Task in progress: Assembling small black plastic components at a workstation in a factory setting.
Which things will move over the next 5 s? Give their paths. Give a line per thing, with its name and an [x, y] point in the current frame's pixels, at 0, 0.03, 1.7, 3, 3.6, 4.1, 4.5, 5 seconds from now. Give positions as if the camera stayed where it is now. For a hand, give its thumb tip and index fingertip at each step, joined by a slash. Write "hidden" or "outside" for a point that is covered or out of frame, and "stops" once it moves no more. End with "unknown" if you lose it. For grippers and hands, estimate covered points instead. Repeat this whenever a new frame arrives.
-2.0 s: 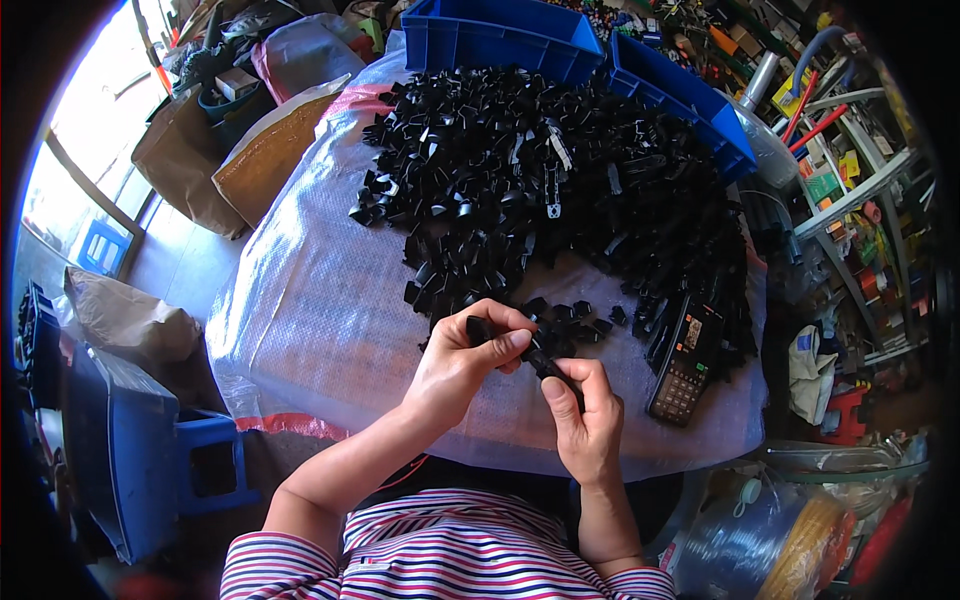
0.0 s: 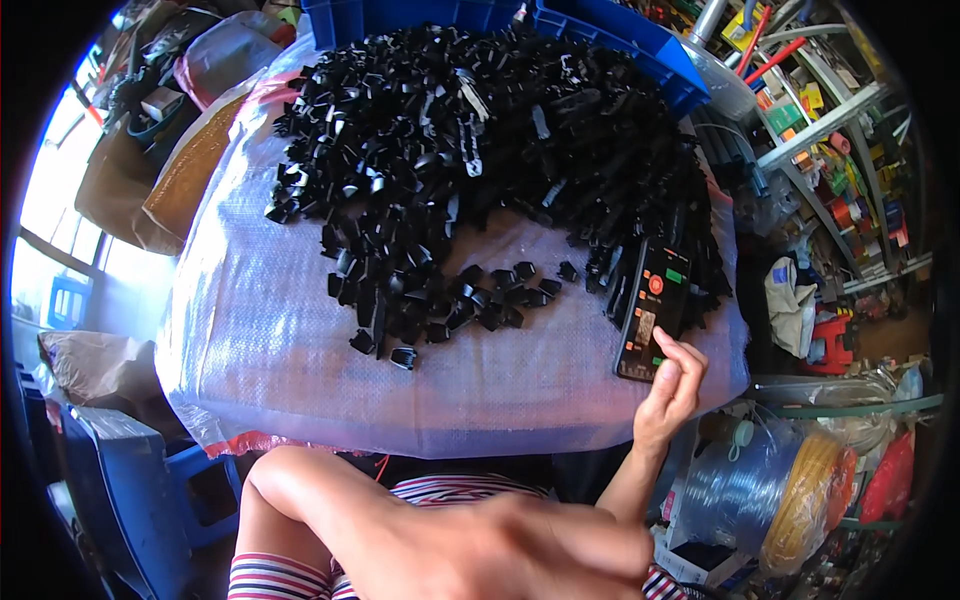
bunch of black plastic assemblies: hidden hidden [234, 218] hidden hidden [381, 378] [460, 398] [459, 376]
left hand: outside outside [265, 212]/[266, 203] unknown
right hand: [671, 359]/[668, 343] [671, 358]/[669, 343] [671, 386]/[653, 378] [677, 370]/[655, 377] stops

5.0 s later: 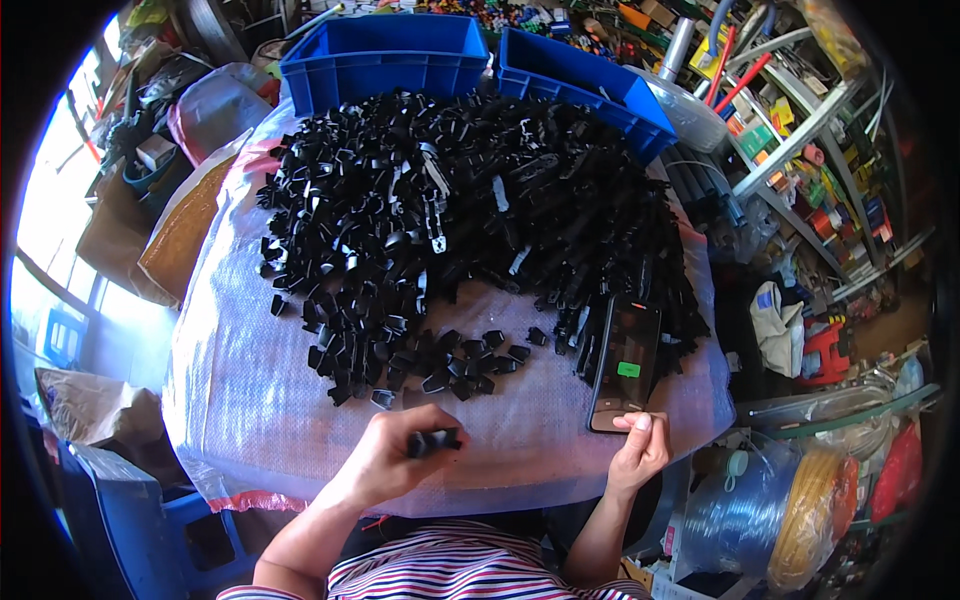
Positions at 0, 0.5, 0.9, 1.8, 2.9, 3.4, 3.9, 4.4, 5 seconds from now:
bunch of black plastic assemblies: [432, 441] [359, 401] [448, 490] hidden [355, 374] [291, 387] [286, 389] [311, 394] [361, 402]
left hand: [452, 458]/[460, 439] [393, 414]/[402, 400] [479, 529]/[495, 519] outside [393, 397]/[397, 380] [300, 378]/[311, 356] [297, 383]/[308, 363] [340, 402]/[345, 381] [394, 407]/[400, 399]
right hand: [645, 415]/[626, 423] [647, 415]/[629, 423] [649, 416]/[632, 422] [646, 414]/[630, 420] [650, 415]/[633, 421] [643, 412]/[628, 422] [534, 352]/[521, 323] [553, 336]/[554, 327] [515, 379]/[522, 356]

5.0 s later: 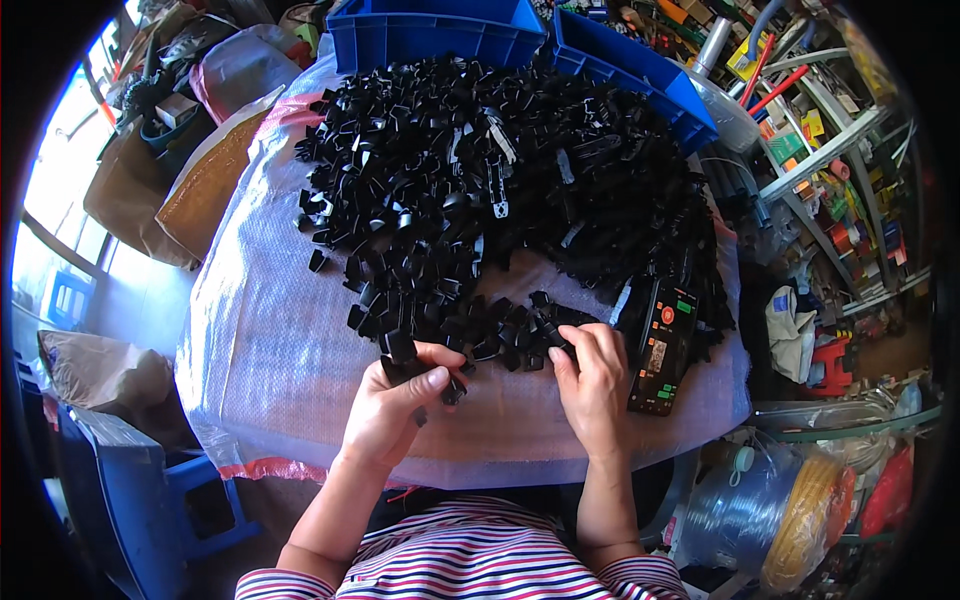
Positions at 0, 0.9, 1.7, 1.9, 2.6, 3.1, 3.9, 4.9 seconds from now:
bunch of black plastic assemblies: [408, 367] [418, 372] [405, 379] [403, 379] [491, 455] [428, 452] [385, 392] [402, 374]
black plastic strip: [558, 339] [523, 389] [519, 395] [519, 395] [519, 395] [519, 395] [515, 394] [472, 410]
left hand: [444, 373]/[449, 366] [452, 385]/[457, 370] [435, 392]/[440, 376] [441, 401]/[444, 380] [492, 451]/[508, 435] [400, 449]/[433, 426] [429, 409]/[423, 392] [436, 378]/[437, 364]
right hand: [559, 352]/[568, 329] [524, 403]/[535, 376] [676, 410]/[666, 405] [669, 406]/[659, 404] [669, 408]/[661, 405] [669, 404]/[661, 403] [528, 413]/[540, 385] [474, 427]/[480, 398]

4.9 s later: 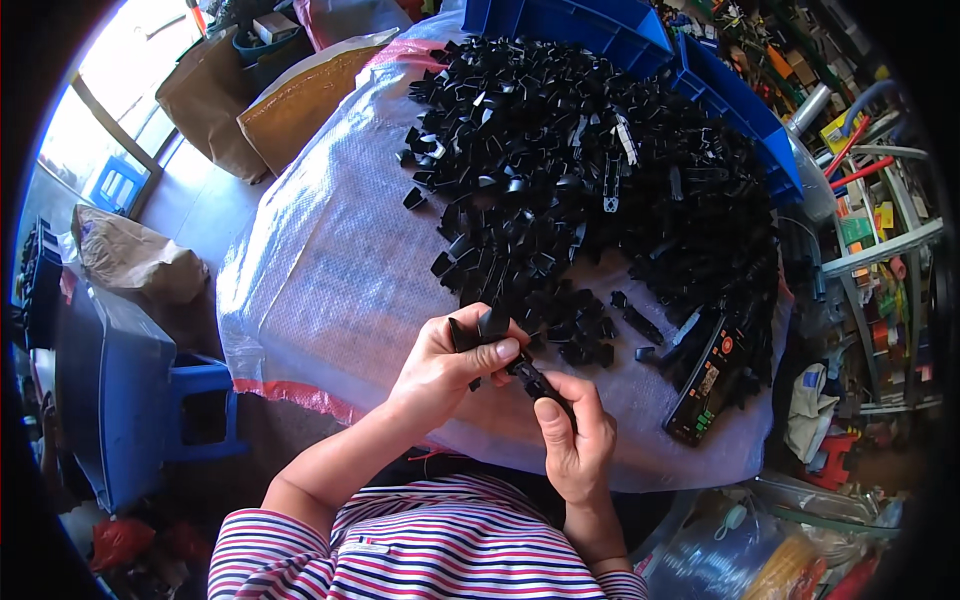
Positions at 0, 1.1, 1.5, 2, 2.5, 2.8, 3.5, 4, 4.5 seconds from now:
bunch of black plastic assemblies: [480, 333] [395, 263] [402, 196] [420, 205] [486, 326] [485, 319] [490, 321] [480, 341] [535, 340]
black plastic strip: [642, 322] [638, 322] [609, 359] [585, 364] [553, 385] [564, 368] [559, 371] [529, 349] hidden
small black plastic clip: [414, 198] [414, 198] hidden hidden hidden [527, 359] [536, 350] hidden hidden
left hand: [515, 346]/[516, 333] [438, 288]/[435, 257] [415, 205]/[409, 188] [425, 213]/[424, 189] [524, 359]/[524, 341] [531, 339]/[528, 325] [539, 331]/[530, 324] [516, 338]/[507, 328] [539, 325]/[552, 319]
right hand: [537, 404]/[547, 378] [644, 332]/[649, 311] [596, 364]/[613, 350] [571, 367]/[586, 347] [517, 378]/[542, 354] [537, 374]/[565, 350] [565, 381]/[566, 371] [531, 360]/[533, 362] [516, 369]/[567, 306]

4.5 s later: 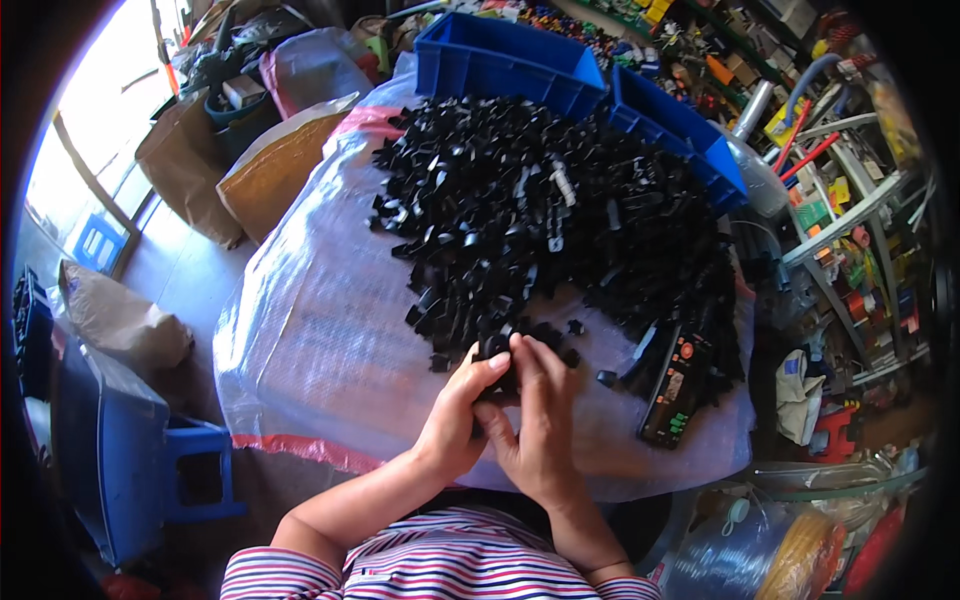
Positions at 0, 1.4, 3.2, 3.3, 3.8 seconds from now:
black plastic strip with clip: hidden hidden [513, 374] [514, 374] [413, 313]
left hand: [498, 359]/[511, 353] [394, 269]/[396, 264] [499, 354]/[505, 353] [499, 353]/[505, 352] [399, 298]/[421, 293]
right hand: [485, 400]/[521, 339] [577, 355]/[572, 332] [530, 390]/[528, 388] [531, 388]/[529, 387] [584, 351]/[583, 332]

